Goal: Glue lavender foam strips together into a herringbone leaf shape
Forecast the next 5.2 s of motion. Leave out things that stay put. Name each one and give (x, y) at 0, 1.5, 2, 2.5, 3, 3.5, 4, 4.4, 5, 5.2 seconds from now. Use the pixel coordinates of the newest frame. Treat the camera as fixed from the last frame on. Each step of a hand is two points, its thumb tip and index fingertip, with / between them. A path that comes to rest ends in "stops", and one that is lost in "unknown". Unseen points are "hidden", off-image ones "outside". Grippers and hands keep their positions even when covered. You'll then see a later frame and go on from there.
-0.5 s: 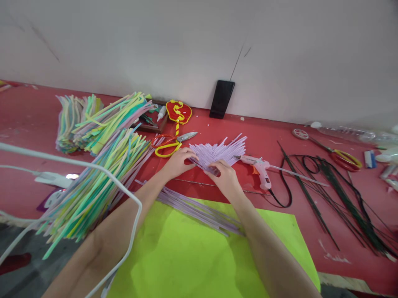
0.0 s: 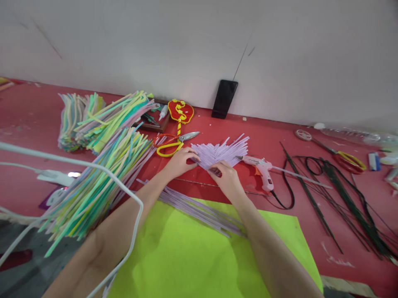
left hand: (197, 164)/(199, 162) (188, 158)/(191, 157) (189, 158)/(191, 156) (189, 158)/(190, 157) (188, 157)/(191, 157) (188, 157)/(191, 157) (187, 157)/(191, 156) stops

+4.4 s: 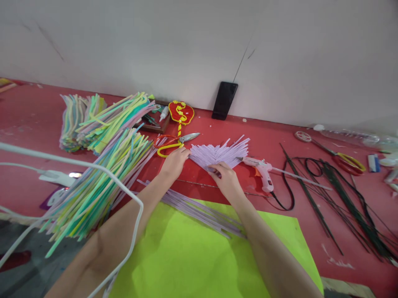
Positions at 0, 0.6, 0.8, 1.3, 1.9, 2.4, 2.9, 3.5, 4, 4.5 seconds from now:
left hand: (187, 157)/(191, 157) (186, 156)/(190, 157) (186, 155)/(190, 156) (189, 155)/(193, 153) (210, 181)/(215, 165) (208, 175)/(214, 163) (184, 153)/(190, 152) stops

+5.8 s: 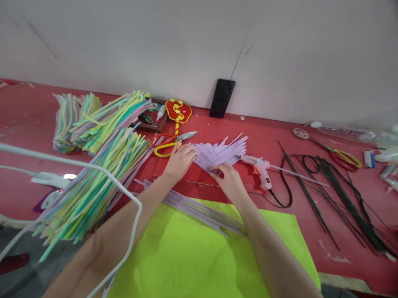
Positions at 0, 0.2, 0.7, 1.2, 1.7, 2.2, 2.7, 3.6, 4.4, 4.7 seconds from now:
left hand: (196, 157)/(198, 157) (197, 157)/(198, 158) (197, 156)/(198, 159) (191, 151)/(193, 152) (205, 161)/(204, 161) (199, 156)/(200, 158) (205, 167)/(207, 166) (211, 174)/(211, 174) stops
right hand: (212, 173)/(210, 172) (213, 173)/(210, 172) (212, 173)/(210, 173) (212, 173)/(210, 172) (212, 170)/(208, 162) (223, 162)/(219, 167) (236, 162)/(234, 162) (222, 172)/(216, 171) (220, 173)/(215, 170) (219, 173)/(216, 171)

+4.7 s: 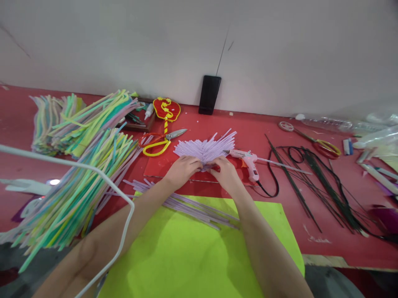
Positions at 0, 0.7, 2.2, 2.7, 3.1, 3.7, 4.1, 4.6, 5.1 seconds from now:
pink hot glue gun: (249, 160) (249, 160) (249, 160) (249, 160) (249, 160) (248, 159) (248, 158) (257, 159) (261, 166)
left hand: (200, 169)/(201, 169) (201, 168)/(201, 170) (201, 175)/(202, 159) (183, 158)/(179, 146) (185, 162)/(179, 150) (205, 184)/(210, 170) (203, 182)/(208, 170) stops

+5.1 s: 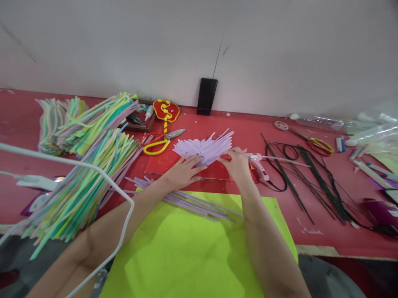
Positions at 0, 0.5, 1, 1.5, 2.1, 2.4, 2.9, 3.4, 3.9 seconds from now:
single lavender strip: hidden hidden hidden hidden hidden hidden hidden (199, 200) (203, 192)
left hand: (200, 178)/(206, 167) (200, 178)/(206, 167) (201, 175)/(207, 163) (199, 171)/(205, 162) (181, 159)/(182, 164) (180, 166)/(183, 163) (180, 163)/(182, 162) (202, 198)/(199, 194) (200, 190)/(200, 191)
right hand: (221, 156)/(222, 157) (217, 155)/(217, 159) (214, 153)/(211, 157) (200, 158)/(200, 160) (216, 160)/(216, 162) (215, 170)/(213, 174) (213, 166)/(212, 169) (231, 146)/(233, 153) (241, 144)/(242, 152)

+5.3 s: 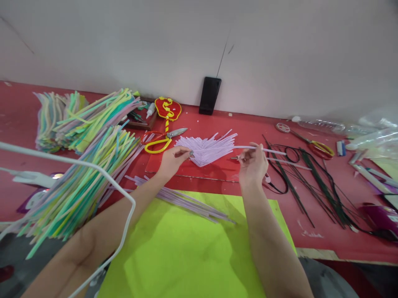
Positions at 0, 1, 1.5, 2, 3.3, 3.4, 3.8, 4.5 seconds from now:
pink hot glue gun: (266, 176) (266, 176) (255, 161) (257, 149) stops
single lavender strip: (229, 147) (210, 150) (205, 148) (206, 149) (199, 162) (199, 164) (200, 161) (202, 161)
left hand: (192, 152)/(191, 153) (189, 148)/(192, 150) (184, 147)/(187, 146) (185, 147)/(188, 147) (198, 163)/(196, 164) (200, 166)/(196, 168) (200, 161)/(197, 162) (202, 165)/(199, 170)
right hand: (263, 142)/(254, 148) (217, 153)/(214, 153) (257, 172)/(260, 174) (259, 150)/(260, 151) (202, 165)/(198, 166) (203, 167)/(199, 170) (204, 162)/(200, 163) (204, 161)/(199, 161)

